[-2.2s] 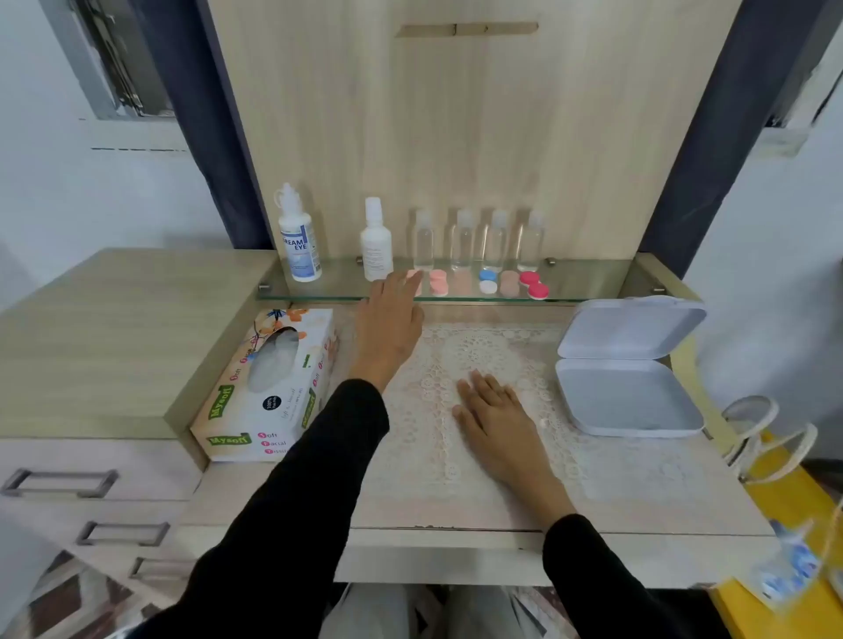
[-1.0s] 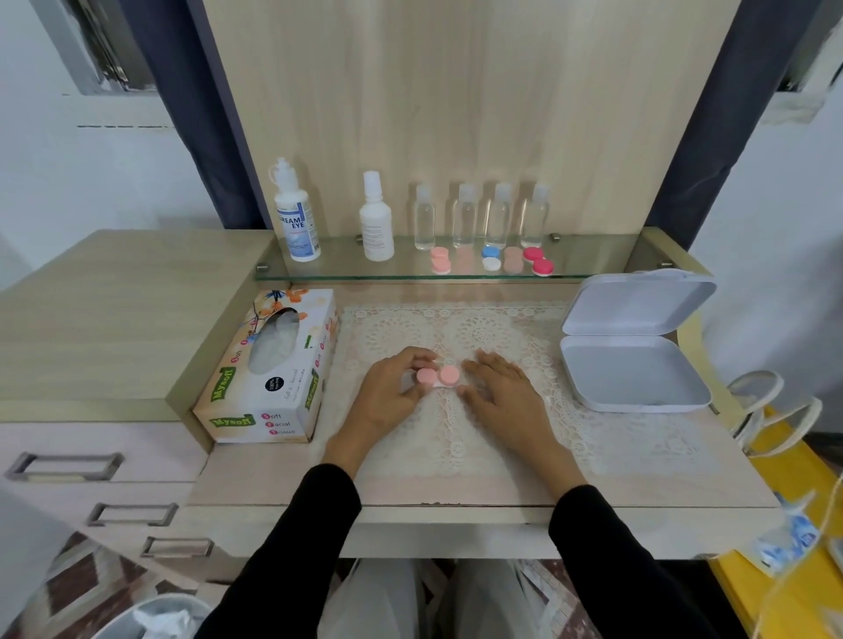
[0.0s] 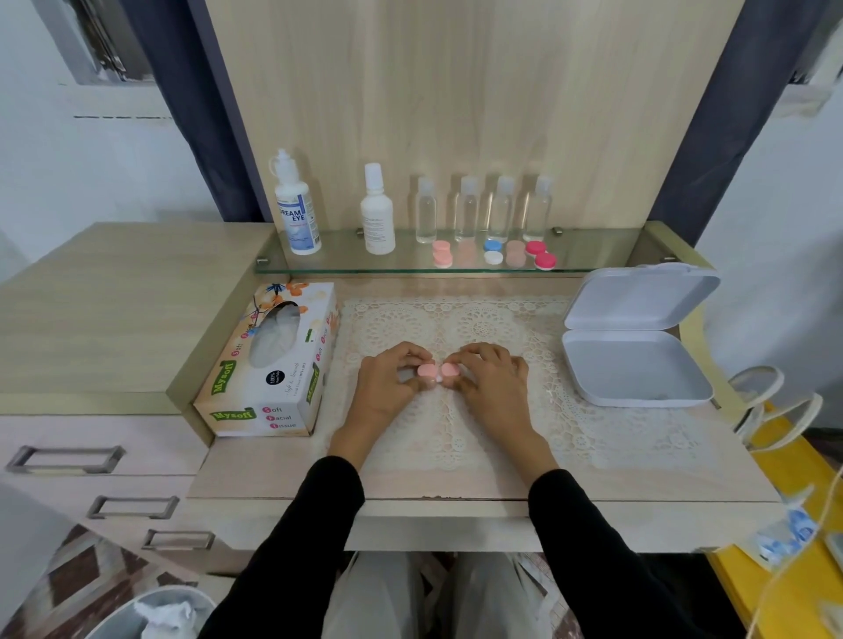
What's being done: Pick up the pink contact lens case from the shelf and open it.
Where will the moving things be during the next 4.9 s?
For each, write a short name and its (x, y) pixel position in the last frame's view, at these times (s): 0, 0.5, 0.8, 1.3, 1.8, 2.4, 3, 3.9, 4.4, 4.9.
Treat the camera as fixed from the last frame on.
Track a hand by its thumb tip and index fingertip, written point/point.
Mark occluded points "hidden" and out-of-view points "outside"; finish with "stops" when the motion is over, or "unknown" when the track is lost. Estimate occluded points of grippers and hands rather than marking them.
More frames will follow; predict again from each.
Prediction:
pink lens case cap: (427, 372) (427, 370) (429, 369) (428, 369) (422, 354) (425, 348) stops
left hand: (436, 383)/(431, 362) (434, 380)/(437, 356) (429, 375)/(436, 357) (427, 374)/(433, 355) (423, 360)/(426, 342) (412, 350)/(418, 325) (436, 372)/(427, 356) stops

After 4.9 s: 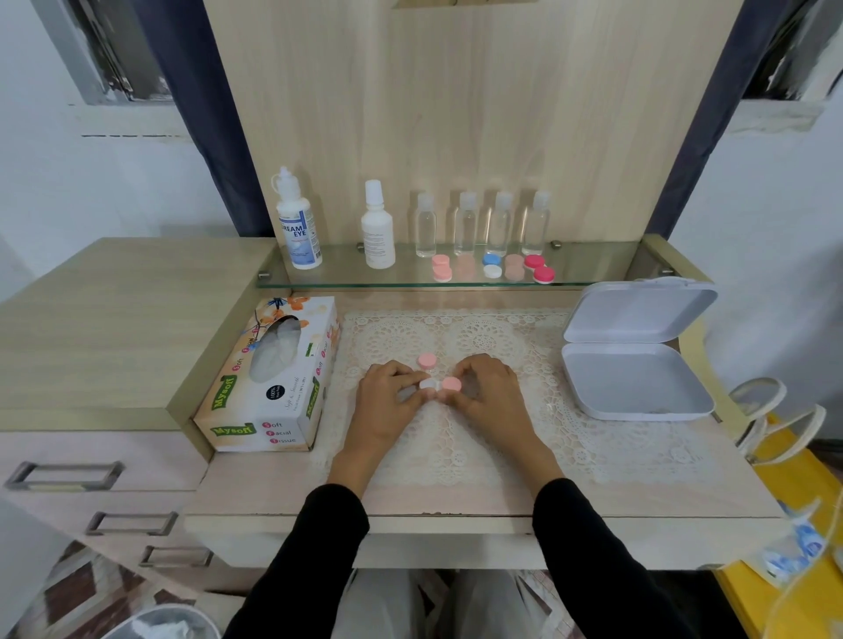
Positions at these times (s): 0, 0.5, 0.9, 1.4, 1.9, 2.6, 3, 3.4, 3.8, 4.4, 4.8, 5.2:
white contact lens case base: (439, 386) (440, 386) (440, 386) (440, 385) (439, 387) (439, 388) (441, 387) (445, 382) (533, 346) (623, 363) (616, 369) (608, 360)
pink lens case cap: (450, 385) (452, 384) (451, 383) (451, 384) (458, 371) (452, 363) stops
left hand: (433, 388)/(425, 371) (433, 389)/(424, 371) (434, 389)/(425, 371) (434, 388)/(425, 370) (434, 387)/(424, 369) (434, 386)/(424, 369) (431, 389)/(405, 360) (426, 390)/(399, 357) stops
right hand: (436, 390)/(454, 375) (436, 391)/(454, 376) (438, 393)/(454, 377) (441, 395)/(450, 379) (451, 371)/(453, 364) (450, 384)/(452, 365) (443, 394)/(451, 374) (447, 389)/(457, 371) (536, 355)/(547, 344) (642, 390)/(635, 367) (642, 387)/(635, 373) (614, 377)/(630, 365)

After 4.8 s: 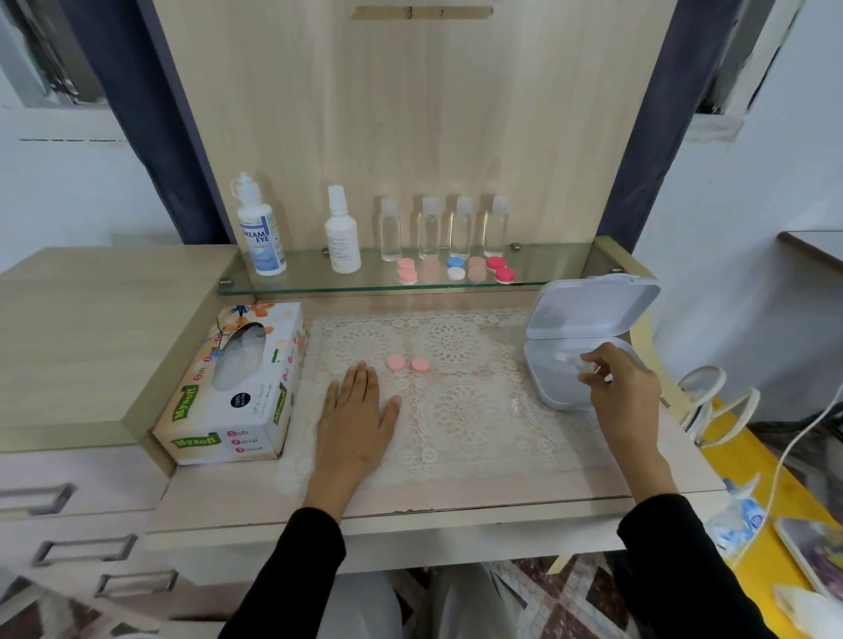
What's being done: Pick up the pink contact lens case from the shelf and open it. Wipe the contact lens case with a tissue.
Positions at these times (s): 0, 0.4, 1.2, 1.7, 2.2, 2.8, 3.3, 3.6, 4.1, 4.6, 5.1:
white contact lens case base: (574, 362) (566, 354) (417, 397) stops
left hand: (396, 398)/(367, 361) (395, 398)/(367, 360) (400, 409)/(388, 367) (405, 405)/(401, 385) (398, 403)/(397, 386) (258, 323)/(273, 315) (250, 348)/(248, 347) (244, 345)/(252, 339) (225, 321)/(241, 320) (253, 362)/(261, 360) (220, 304)/(218, 307)
right hand: (599, 378)/(591, 365) (573, 370)/(586, 358) (417, 400)/(427, 384) (421, 403)/(424, 383) stops

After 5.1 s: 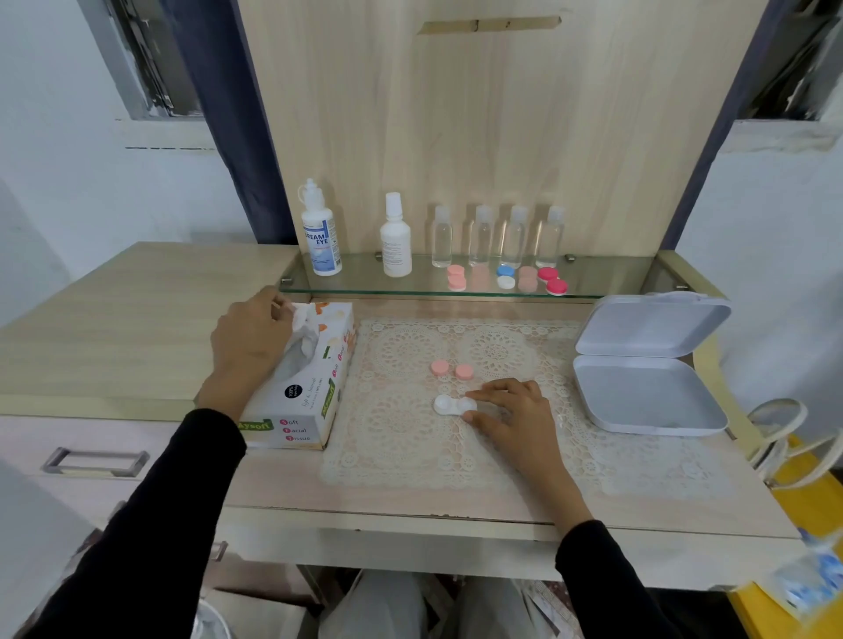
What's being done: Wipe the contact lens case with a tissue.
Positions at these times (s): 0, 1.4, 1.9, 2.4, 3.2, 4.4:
white tissue: (299, 329) (463, 387) (462, 387) (459, 389) (461, 382) (437, 380)
left hand: (281, 300)/(279, 302) (436, 391)/(449, 393) (411, 419)/(450, 396) (434, 401)/(451, 385) (451, 399)/(454, 385) (448, 416)/(449, 384)

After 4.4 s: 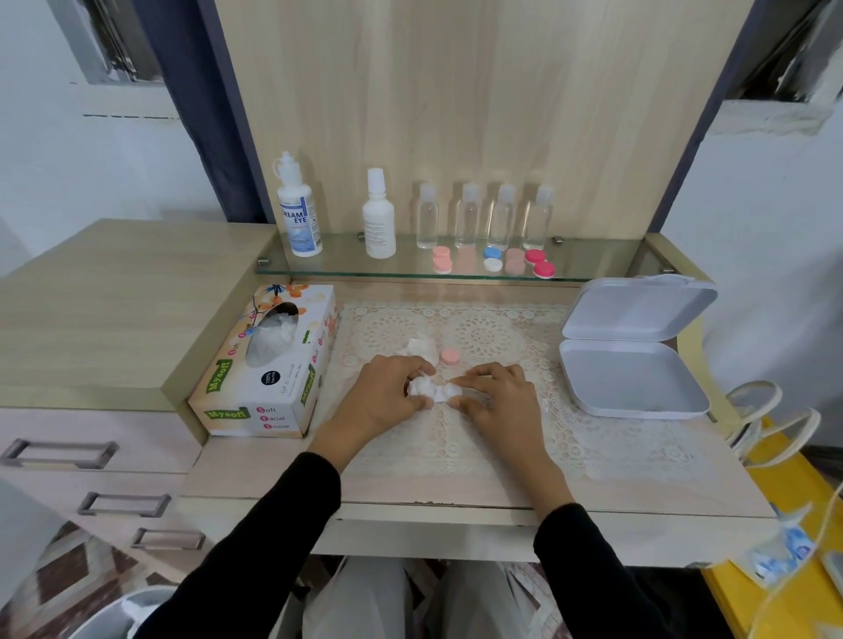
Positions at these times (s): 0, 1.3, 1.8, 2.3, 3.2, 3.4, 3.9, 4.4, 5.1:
white tissue: (421, 365) (422, 355) (446, 368) (479, 352) (457, 371) (456, 371) (462, 358) (449, 373) (455, 360)
left hand: (432, 402)/(434, 369) (424, 376)/(423, 358) (455, 395)/(446, 356) (447, 397)/(439, 374) (442, 399)/(437, 382) (443, 400)/(435, 380) (442, 402)/(432, 380) stops
right hand: (453, 394)/(451, 380) (449, 399)/(450, 379) (452, 382)/(457, 378) (488, 369)/(491, 367) (455, 394)/(457, 392) (450, 392)/(454, 386) (463, 376)/(464, 381) (452, 396)/(459, 395) (458, 380)/(454, 382)

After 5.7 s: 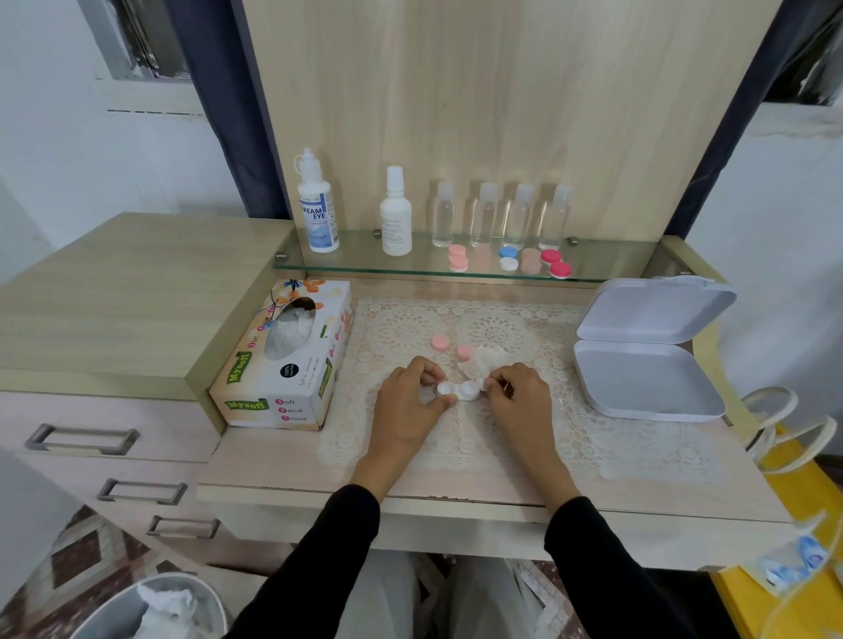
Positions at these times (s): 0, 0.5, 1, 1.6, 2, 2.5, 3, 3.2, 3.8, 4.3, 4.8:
white tissue: (483, 364) (463, 367) (465, 367) (477, 356) (470, 364) (403, 368) (288, 426) (236, 456) (77, 601) outside outside
left hand: (457, 398)/(441, 379) (460, 397)/(442, 379) (459, 398)/(441, 378) (455, 394)/(450, 377) (442, 396)/(444, 375) (379, 401)/(387, 386) (279, 452)/(274, 438) (215, 482)/(218, 465) (41, 623)/(52, 604) outside (63, 592)/(68, 577)
right hand: (491, 385)/(487, 391) (469, 389)/(472, 395) (470, 389)/(472, 393) (488, 373)/(487, 373) (487, 374)/(488, 364) (426, 375)/(420, 365) (321, 422)/(312, 416) (268, 449)/(260, 442) (112, 575)/(97, 576) (113, 638)/outside (121, 559)/(105, 553)

